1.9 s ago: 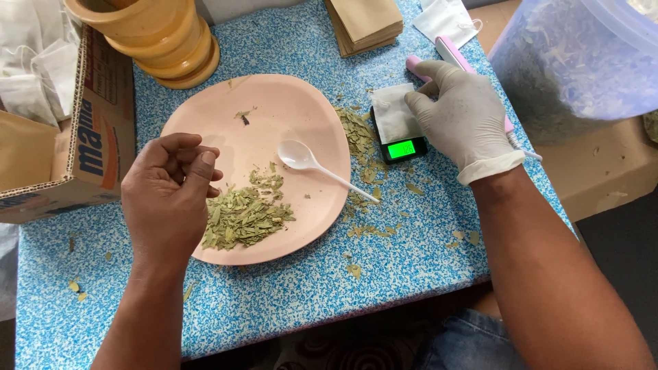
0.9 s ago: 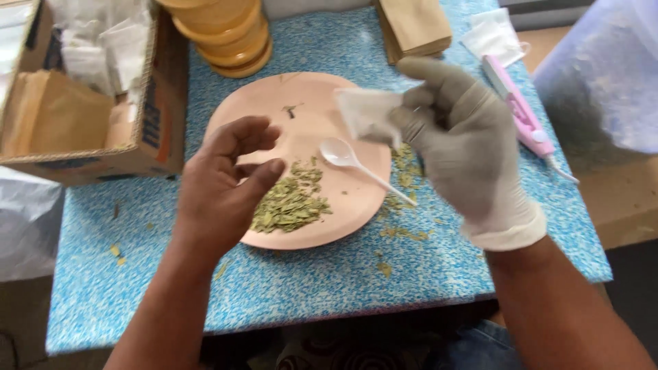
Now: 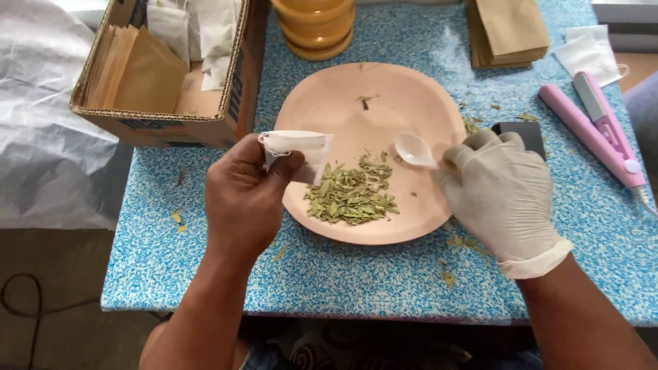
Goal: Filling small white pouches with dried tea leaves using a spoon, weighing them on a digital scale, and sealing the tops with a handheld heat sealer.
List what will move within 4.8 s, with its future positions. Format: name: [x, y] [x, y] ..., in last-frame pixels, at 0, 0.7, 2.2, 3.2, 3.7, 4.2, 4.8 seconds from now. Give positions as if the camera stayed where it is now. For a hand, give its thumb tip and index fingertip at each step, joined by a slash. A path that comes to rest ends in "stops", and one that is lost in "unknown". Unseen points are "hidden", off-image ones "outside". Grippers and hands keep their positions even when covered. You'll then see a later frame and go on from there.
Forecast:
white tea pouch: [300, 155] [305, 160] [319, 169] [372, 197] [368, 192] [353, 177] [367, 179]
white plastic spoon: [430, 160] [432, 162] [418, 166] [419, 165] [410, 167] [412, 165] hidden
left hand: [301, 157]/[300, 150] [301, 161]/[304, 156] [313, 172]/[316, 172] [358, 198]/[356, 206] [354, 191]/[363, 186] [346, 178]/[358, 167] [372, 188]/[364, 161]
right hand: [439, 172]/[453, 163] [449, 161]/[449, 156] [430, 171]/[432, 159] [442, 178]/[438, 156] [436, 175]/[431, 161] [424, 171]/[428, 160] [384, 187]/[373, 172]

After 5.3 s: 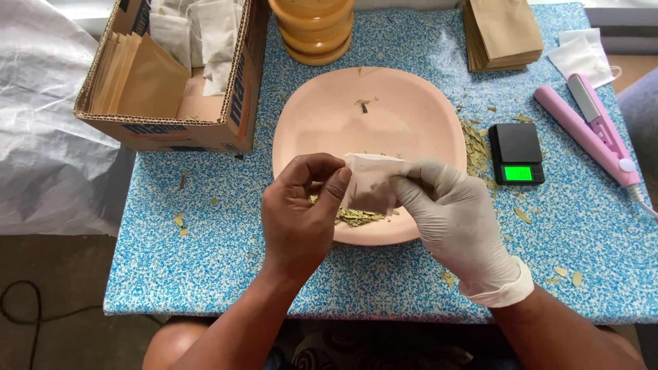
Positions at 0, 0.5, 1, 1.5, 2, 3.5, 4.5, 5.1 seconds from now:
white tea pouch: [371, 182] [373, 182] [367, 185] [366, 191] [362, 187] [339, 176] stops
left hand: [347, 173]/[344, 168] [350, 177]/[340, 160] [360, 185]/[345, 154] [344, 176]/[343, 159] [351, 177]/[352, 171] [345, 181]/[331, 157] stops
right hand: [392, 182]/[384, 173] [393, 181]/[385, 174] [382, 187]/[376, 178] [386, 185]/[381, 183] [379, 197]/[375, 171] [531, 139]/[513, 113] [565, 149]/[540, 128] [555, 156]/[531, 133]

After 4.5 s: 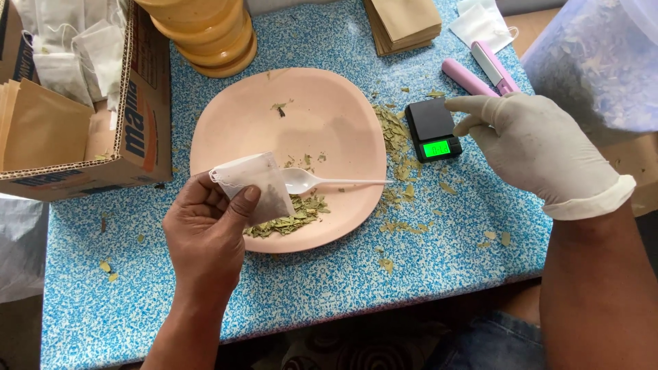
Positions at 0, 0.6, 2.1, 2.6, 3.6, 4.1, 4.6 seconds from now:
white tea pouch: [256, 188] [254, 189] [393, 101] [435, 101] [433, 107] stops
left hand: [257, 193]/[241, 172] [255, 193]/[240, 172] [241, 188]/[233, 166] [244, 188]/[235, 167] stops
right hand: [469, 121]/[447, 104] [463, 129]/[441, 109] [411, 122]/[418, 79] [447, 113]/[456, 77] [468, 85]/[467, 76] [472, 84]/[472, 73] [472, 82]/[473, 73]

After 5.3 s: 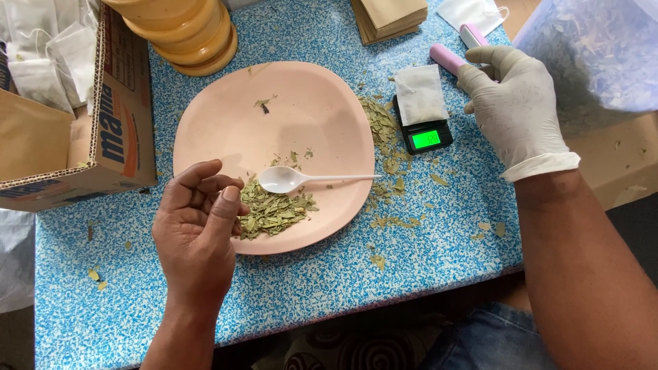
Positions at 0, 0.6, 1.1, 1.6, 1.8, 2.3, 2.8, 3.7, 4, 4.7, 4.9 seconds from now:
white tea pouch: [421, 95] [421, 95] [417, 93] [415, 99] [363, 106] [241, 257] [244, 175] [250, 189] [261, 206] [269, 214] [268, 215]
pink handheld heat sealer: [465, 53] [465, 53] [465, 53] [465, 53] [465, 53] [465, 53] [475, 67] [291, 152] [280, 190] [274, 195] [271, 194]
left hand: [231, 190]/[221, 168] [231, 189]/[222, 169] [226, 187]/[216, 166] [223, 186]/[216, 163] [239, 186]/[239, 166] [238, 242]/[268, 205] [234, 181]/[238, 167] [242, 194]/[249, 180] [251, 206]/[258, 188] [258, 211]/[258, 180] [257, 210]/[258, 180]
right hand: [460, 69]/[460, 57] [458, 69]/[459, 57] [429, 76]/[407, 48] [418, 65]/[396, 50] [385, 85]/[359, 74] [215, 233]/[192, 245] [466, 80]/[491, 37] [328, 185]/[308, 98] [309, 212]/[307, 149] [308, 213]/[308, 166] [307, 214]/[306, 165]

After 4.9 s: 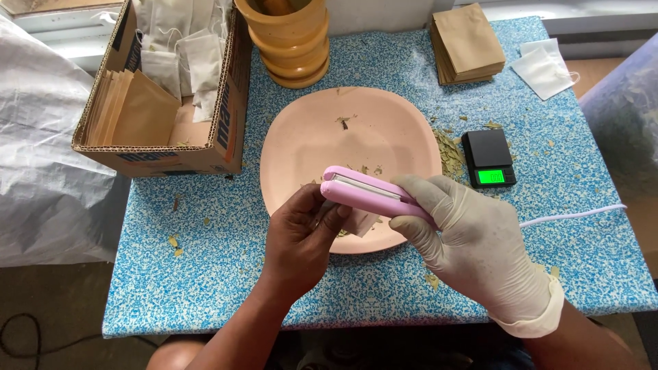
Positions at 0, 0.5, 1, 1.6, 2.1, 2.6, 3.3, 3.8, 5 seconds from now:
white tea pouch: [356, 216] [356, 216] [355, 215] [356, 197] stops
pink handheld heat sealer: [379, 196] [379, 195] [378, 194] [385, 184] stops
left hand: [348, 210]/[349, 184] [347, 209]/[349, 184] [346, 208]/[349, 186] [311, 189]/[309, 176] [313, 190]/[314, 181] [318, 192]/[318, 182] [320, 194]/[320, 183] stops
right hand: [395, 221]/[398, 179] [394, 220]/[396, 180] [394, 216]/[398, 180] [396, 206]/[403, 174] stops

